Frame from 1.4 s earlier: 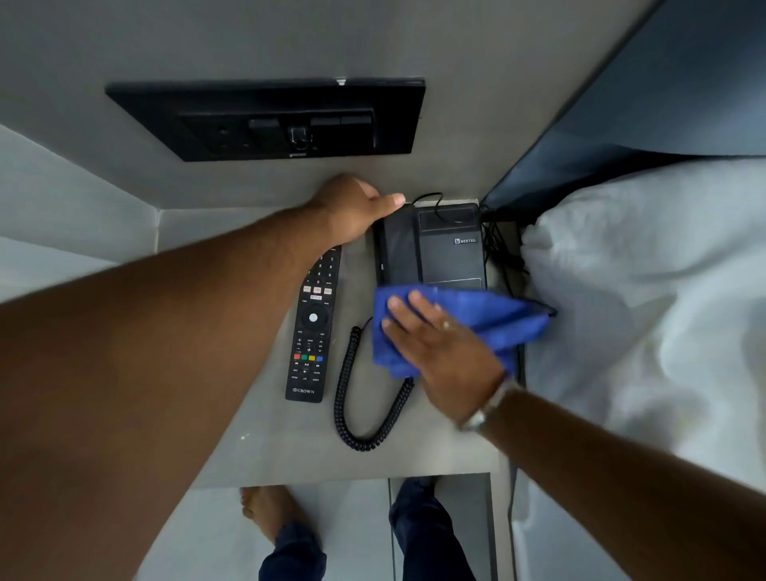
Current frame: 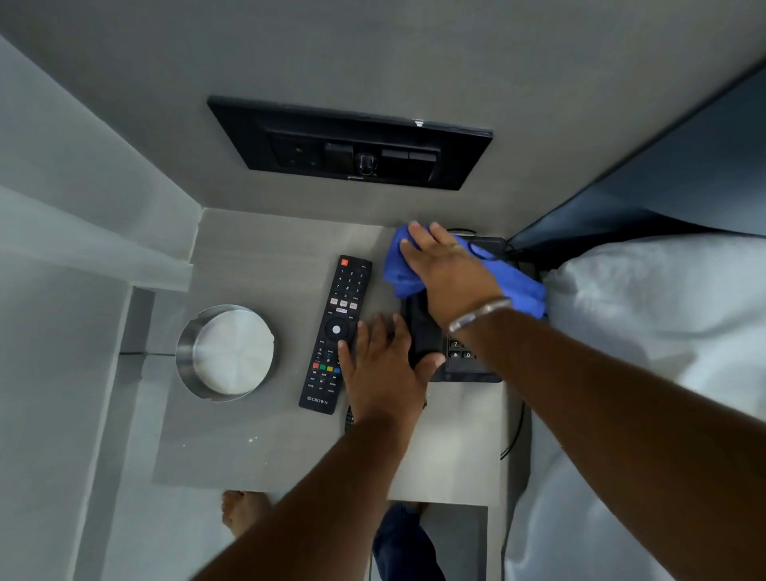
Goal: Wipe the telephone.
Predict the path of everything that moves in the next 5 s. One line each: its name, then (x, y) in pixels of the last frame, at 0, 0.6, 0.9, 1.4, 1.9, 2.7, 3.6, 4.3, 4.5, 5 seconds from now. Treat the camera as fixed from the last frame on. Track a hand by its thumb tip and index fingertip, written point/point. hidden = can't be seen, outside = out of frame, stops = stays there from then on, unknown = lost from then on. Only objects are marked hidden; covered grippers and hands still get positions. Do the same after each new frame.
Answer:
blue cloth: (461, 273) (459, 277) (446, 294) (473, 334) (471, 331) (448, 394) (431, 420) (462, 478) (513, 453) outside
black corded telephone: (452, 321) (454, 314) (456, 318) (459, 357) (456, 338) (471, 327) (476, 321) (460, 336) stops
left hand: (433, 347)/(394, 310) (435, 350)/(396, 314) (378, 295)/(370, 283) (427, 266)/(410, 252) (452, 263)/(438, 246) (468, 287)/(432, 270) (469, 308)/(432, 260) (455, 314)/(440, 261) (491, 303)/(475, 259) outside
right hand: (431, 281)/(404, 238) (473, 274)/(445, 235) (457, 285)/(422, 244) (443, 361)/(417, 311) (450, 351)/(429, 299) (457, 399)/(454, 348) (457, 423)/(464, 372) (474, 451)/(458, 429) (536, 429)/(533, 417) outside

